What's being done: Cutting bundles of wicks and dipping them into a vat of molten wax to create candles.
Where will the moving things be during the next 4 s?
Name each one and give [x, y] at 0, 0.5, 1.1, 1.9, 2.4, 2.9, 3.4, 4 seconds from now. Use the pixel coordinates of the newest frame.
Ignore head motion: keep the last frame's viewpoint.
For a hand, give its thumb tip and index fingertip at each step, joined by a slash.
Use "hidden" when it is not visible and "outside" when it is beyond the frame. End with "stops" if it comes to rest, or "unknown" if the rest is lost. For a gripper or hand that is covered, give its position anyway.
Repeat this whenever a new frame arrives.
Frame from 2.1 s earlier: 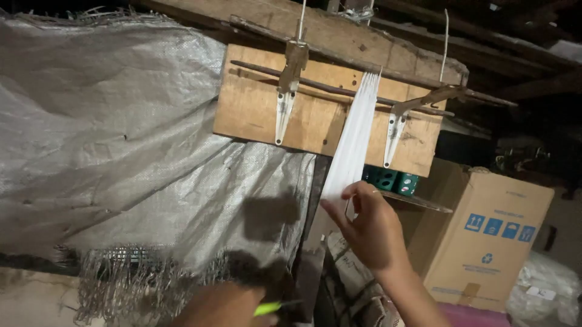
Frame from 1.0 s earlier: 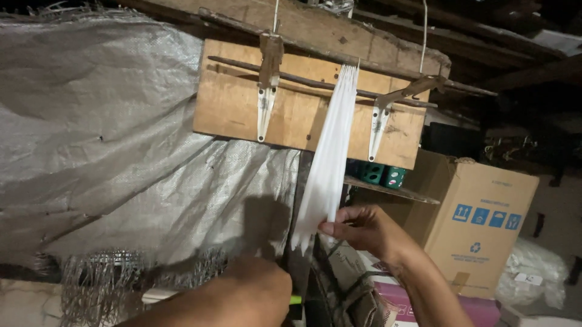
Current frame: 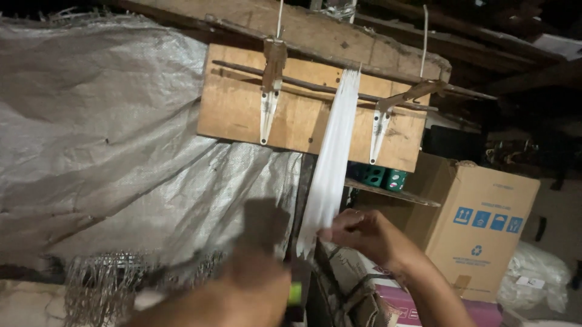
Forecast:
green-handled knife: [293, 292] [298, 293] [305, 294] [308, 226] [337, 172] [301, 157] [302, 163] [297, 253]
bunch of white candles on a stick: [332, 160] [332, 160] [333, 162] [335, 157] [335, 147] [332, 160] [332, 171] [336, 168]
left hand: [274, 274]/[267, 286] [266, 321]/outside [316, 310]/[282, 296] [321, 237]/[304, 243] [351, 186]/[326, 189] [326, 181]/[304, 159] [324, 191]/[304, 151] [286, 268]/[296, 252]
right hand: [323, 234]/[324, 243] [321, 212]/[325, 215] [331, 216]/[326, 237] [337, 293]/[327, 301] [330, 306]/[328, 300] [279, 241]/[261, 251] [325, 217]/[294, 223] [328, 192]/[317, 201]

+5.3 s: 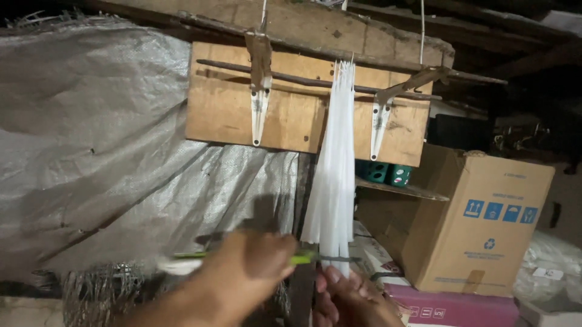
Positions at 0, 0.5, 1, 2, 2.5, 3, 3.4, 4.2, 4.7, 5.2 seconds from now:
green-handled knife: [296, 260] [285, 282] [217, 289] [251, 237] [335, 83] [349, 19] [347, 31] hidden hidden hidden
bunch of white candles on a stick: [335, 168] [334, 156] [334, 156] [329, 154] [331, 157] [324, 151] [469, 179] hidden hidden hidden
thin stick with a single guide candle: [348, 55] [348, 55] [348, 55] [348, 55] [351, 56] [354, 27] [350, 18] hidden hidden hidden
left hand: [290, 266]/[278, 270] [278, 291]/[268, 281] [226, 305]/[206, 300] [242, 255]/[239, 253] [330, 102]/[333, 98] [321, 22]/[331, 27] [326, 26]/[330, 30] unknown

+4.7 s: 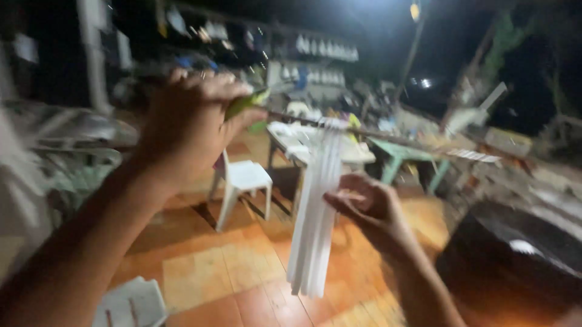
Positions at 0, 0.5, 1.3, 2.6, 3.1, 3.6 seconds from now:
green-handled knife: [246, 103] [305, 145] [373, 142] [430, 140] [460, 158] [484, 156]
bunch of white candles on a stick: [318, 209] [328, 191] [390, 173] [444, 153] [466, 165] [490, 164]
left hand: [263, 112]/[245, 108] [311, 150]/[309, 143] [378, 145]/[373, 144] [434, 142]/[430, 140] [464, 157]/[463, 160] [487, 156]/[488, 159]
right hand: [328, 197]/[332, 184] [322, 208]/[325, 215] [380, 186]/[377, 191] [447, 157]/[454, 157] [463, 166]/[467, 168] [516, 180]/[520, 178]

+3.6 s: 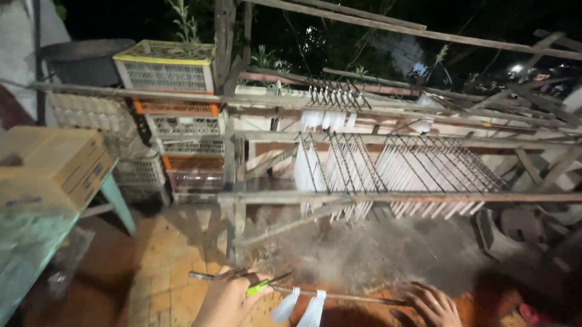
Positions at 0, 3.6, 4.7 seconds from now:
green-handled knife: [256, 288] [309, 128] [339, 22]
bunch of white candles on a stick: [302, 307] [322, 176] [322, 176]
bunch of white candles on a stick: [305, 168] [298, 170] [336, 100]
left hand: [271, 288]/[270, 278] [315, 134]/[307, 129] [342, 34]/[337, 33]
right hand: [392, 300]/[392, 286] [347, 205]/[339, 207] [369, 124]/[369, 121]

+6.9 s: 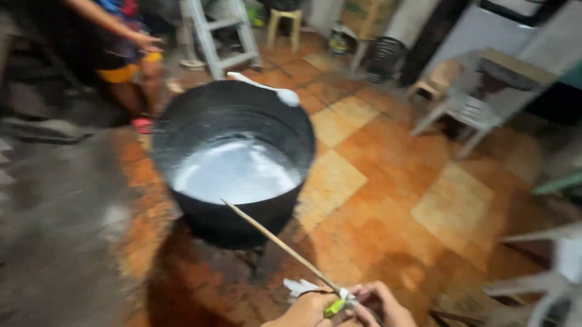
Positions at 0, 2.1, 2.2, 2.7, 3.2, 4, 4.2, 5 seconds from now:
green-handled knife: [334, 308] [411, 15] [412, 13] outside outside outside outside outside
bunch of white candles on a stick: [309, 289] [440, 12] [443, 5] outside outside outside outside outside
left hand: [345, 309]/[350, 297] [410, 22]/[412, 16] [413, 13]/[411, 14] outside outside outside outside outside
right hand: [358, 304]/[364, 301] outside/[456, 1] outside outside outside outside outside outside

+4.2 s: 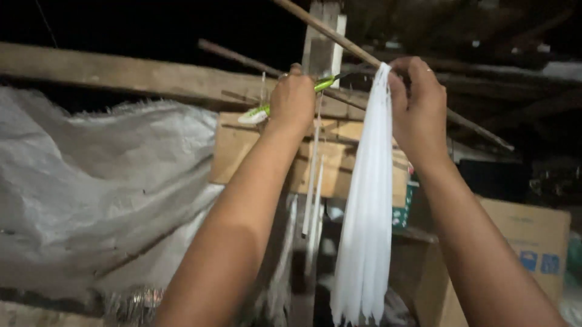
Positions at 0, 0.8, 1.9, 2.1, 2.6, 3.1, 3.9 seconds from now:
green-handled knife: [318, 86] [107, 124] [320, 133] [316, 149] [310, 139] [295, 165] [262, 271]
bunch of white candles on a stick: [368, 200] [298, 197] [296, 211] [304, 212] [302, 213] [301, 211] [304, 207]
thin stick with a single guide candle: [320, 91] [174, 138] [311, 118] stops
left hand: [303, 89]/[307, 91] [115, 134]/[120, 111] [326, 145]/[309, 128] [314, 158]/[300, 147] [314, 167]/[302, 158] [308, 172]/[304, 168] [250, 281]/[257, 267]
right hand: [394, 75]/[390, 70] [317, 124]/[323, 128] [323, 167]/[323, 177] [312, 180]/[315, 186] [308, 182]/[306, 188] [306, 198]/[293, 215] [301, 237]/[290, 246]

